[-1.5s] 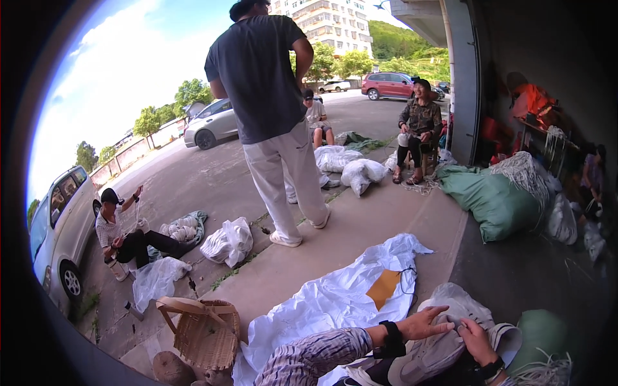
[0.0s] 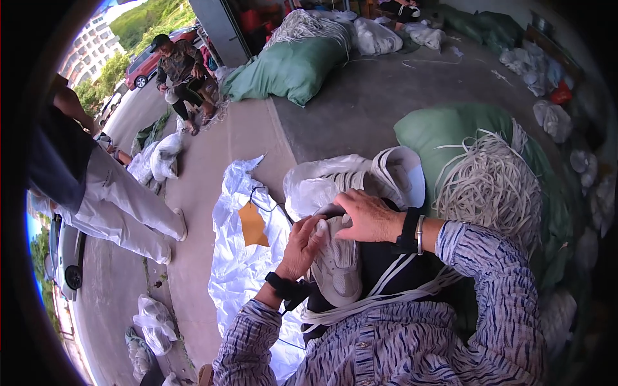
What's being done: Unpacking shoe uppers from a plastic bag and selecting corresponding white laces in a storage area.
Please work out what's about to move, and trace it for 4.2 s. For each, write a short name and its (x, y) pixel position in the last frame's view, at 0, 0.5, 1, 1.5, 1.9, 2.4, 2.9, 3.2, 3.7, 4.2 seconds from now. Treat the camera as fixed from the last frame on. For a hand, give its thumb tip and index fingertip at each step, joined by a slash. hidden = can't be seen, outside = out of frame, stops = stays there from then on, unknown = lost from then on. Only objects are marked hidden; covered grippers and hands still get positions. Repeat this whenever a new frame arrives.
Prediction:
beige sneaker upper: (336, 259) (342, 259) (341, 257) (342, 255) (342, 250) (348, 238) (343, 241) (341, 241) (338, 246) (338, 246)
flat white shoelace: hidden hidden hidden hidden hidden hidden hidden (374, 256) (362, 214) (337, 206)
left hand: (324, 232)/(319, 216) (346, 254)/(319, 210) (340, 249)/(318, 209) (353, 269)/(320, 224) (337, 321)/(357, 291) (350, 311)/(369, 286) (349, 309)/(365, 285) (356, 279)/(360, 254) (311, 241)/(321, 256) (226, 268)/(233, 284)
right hand: (342, 234)/(339, 204) (333, 234)/(333, 205) (341, 220)/(347, 203) (341, 222)/(349, 204) (402, 274)/(382, 261) (403, 269)/(389, 261) (397, 261)/(386, 257) (389, 237)/(388, 238) (415, 189)/(413, 187) (473, 127)/(472, 124)

